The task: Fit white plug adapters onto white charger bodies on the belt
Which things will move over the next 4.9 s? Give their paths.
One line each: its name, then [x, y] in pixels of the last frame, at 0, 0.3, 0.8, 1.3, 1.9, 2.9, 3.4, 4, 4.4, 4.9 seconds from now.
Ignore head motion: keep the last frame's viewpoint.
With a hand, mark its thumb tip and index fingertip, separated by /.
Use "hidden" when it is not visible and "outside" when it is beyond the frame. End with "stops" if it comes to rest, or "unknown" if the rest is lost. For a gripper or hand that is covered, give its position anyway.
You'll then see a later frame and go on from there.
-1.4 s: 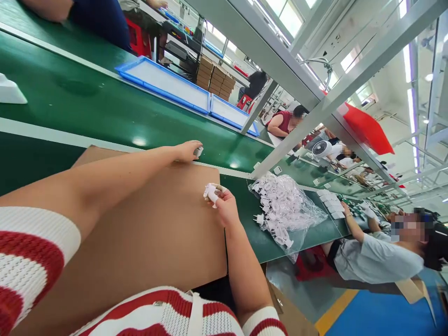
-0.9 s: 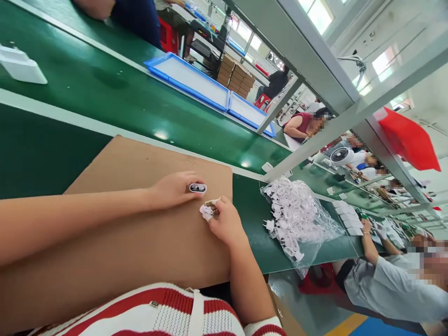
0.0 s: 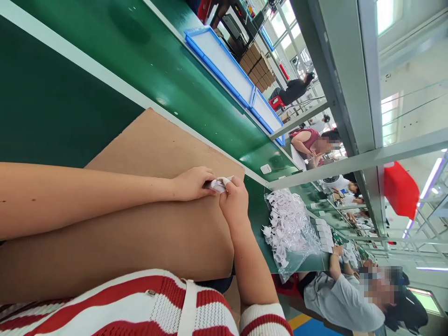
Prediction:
white charger body: [213, 186] [219, 187] [230, 192] [233, 136] [203, 114] stops
white charger body: [266, 169] [266, 169] [266, 169] [266, 169] [246, 156] [221, 207] [220, 202] [221, 134] [204, 121] [204, 121]
white charger body: hidden [284, 180] [284, 180] [284, 180] [284, 180] [284, 180] [284, 180] [284, 180] [260, 159] [245, 198]
white two-pin plug adapter: [220, 185] [225, 185] [235, 191] [237, 132] [207, 108] stops
white two-pin plug adapter: hidden hidden [268, 232] [251, 218] [262, 227] [229, 206] [228, 201] [214, 142] [208, 115] [208, 115]
white two-pin plug adapter: hidden hidden hidden hidden hidden hidden hidden [273, 202] [243, 195] [259, 198]
left hand: [220, 191]/[210, 192] [221, 192]/[210, 191] [225, 194]/[219, 186] [229, 140]/[222, 132] [257, 165]/[252, 159] [228, 215]/[221, 210] [233, 212]/[229, 203] [241, 146]/[241, 125] [259, 165]/[247, 153] [239, 198]/[236, 190]
right hand: [226, 191]/[216, 186] [224, 190]/[216, 185] [262, 235]/[262, 224] [253, 228]/[258, 214] [265, 229]/[267, 222] [238, 217]/[227, 206] [247, 204]/[253, 193] [269, 203]/[274, 196] [244, 199]/[245, 192] [259, 197]/[257, 193]

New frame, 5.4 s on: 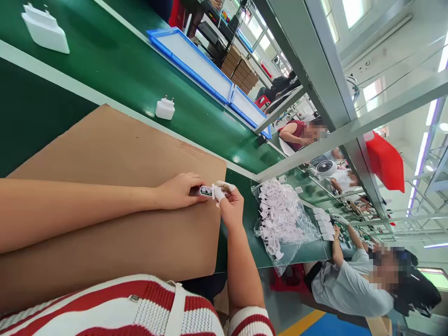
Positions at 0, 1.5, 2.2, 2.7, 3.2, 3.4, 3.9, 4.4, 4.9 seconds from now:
white charger body: [206, 191] [209, 194] [205, 192] [209, 192] [229, 161] [242, 143] stops
white two-pin plug adapter: [217, 191] [203, 185] [208, 187] [224, 194] [233, 153] [237, 134] stops
right hand: [215, 189]/[216, 182] [214, 190]/[206, 186] [212, 194]/[208, 194] [203, 187]/[215, 175] [228, 180]/[233, 177] [233, 181]/[237, 177] [274, 185]/[275, 181] [271, 189]/[273, 189] [268, 203]/[264, 196]

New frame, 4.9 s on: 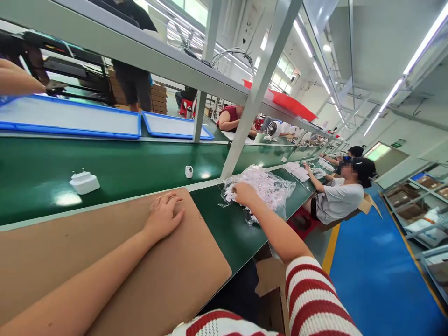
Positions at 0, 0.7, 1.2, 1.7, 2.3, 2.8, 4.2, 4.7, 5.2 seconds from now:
white charger body: [189, 172] [189, 172] [170, 171] [180, 226] [175, 228] [173, 227] [122, 183] stops
white charger body: hidden [210, 171] [210, 171] [210, 171] [210, 171] [210, 171] [210, 171] [195, 192] [173, 221]
white two-pin plug adapter: [232, 193] [191, 226] [196, 213] [193, 217] [195, 216] [192, 214] hidden [57, 176] [57, 176]
white two-pin plug adapter: hidden hidden hidden hidden hidden hidden [210, 200] [180, 223] [189, 215]
left hand: [183, 208]/[181, 201] [179, 196]/[171, 190] [174, 178]/[171, 175] [184, 229]/[180, 229] [183, 229]/[176, 233] [183, 230]/[180, 226] [154, 174]/[141, 159] unknown
right hand: [239, 192]/[233, 189] [188, 227]/[188, 224] [191, 213]/[191, 210] [188, 218]/[179, 215] [193, 221]/[184, 228] [192, 222]/[185, 226] [213, 203]/[206, 197] [186, 226]/[185, 219] [185, 219]/[192, 215]

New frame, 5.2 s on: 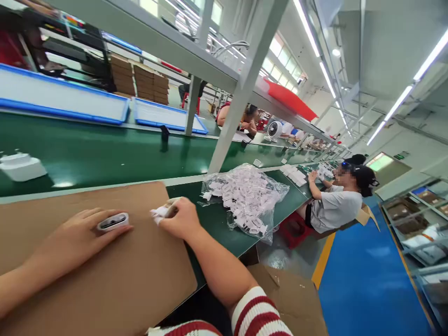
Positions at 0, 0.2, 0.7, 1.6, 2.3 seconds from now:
white charger body: [113, 223] [130, 222] [140, 224] [142, 225] [144, 226]
white two-pin plug adapter: [159, 214] [161, 208] [159, 215] [129, 222] [133, 222]
left hand: [130, 223]/[125, 215] [136, 227]/[135, 216] [132, 234]/[134, 231] [130, 234]/[130, 236] [131, 234]/[130, 236]
right hand: [153, 219]/[163, 214] [148, 218]/[170, 205] [154, 217]/[158, 213] [139, 224]/[121, 229] [143, 224]/[131, 230]

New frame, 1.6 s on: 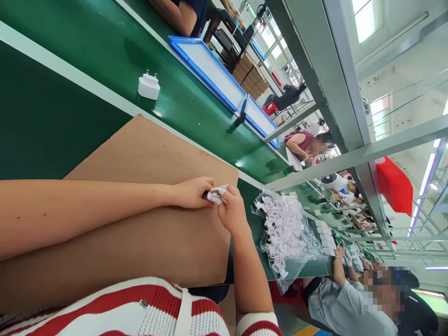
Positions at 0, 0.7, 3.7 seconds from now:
white charger body: [212, 196] [213, 195] [270, 215]
white two-pin plug adapter: [218, 194] [218, 195] [228, 191]
left hand: [216, 204]/[211, 203] [216, 204]/[210, 202] [232, 190]/[230, 182]
right hand: [221, 200]/[211, 195] [222, 201]/[214, 200] [225, 196]/[227, 187]

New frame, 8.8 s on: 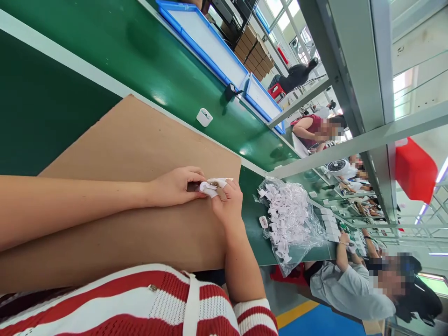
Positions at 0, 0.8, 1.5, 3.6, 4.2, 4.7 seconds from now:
white charger body: [205, 188] [206, 187] [209, 188] [217, 232] [206, 123] [180, 91]
white two-pin plug adapter: [211, 188] [212, 185] [215, 184] [231, 204] [210, 116] [184, 83]
left hand: [208, 194]/[206, 193] [208, 193]/[205, 193] [210, 196]/[207, 192] [199, 255]/[219, 224] [209, 129]/[202, 118] [120, 35]/outside
right hand: [212, 189]/[206, 183] [211, 190]/[209, 183] [216, 190]/[207, 183] [203, 255]/[226, 222] [258, 221]/[263, 211] [259, 225]/[258, 227]

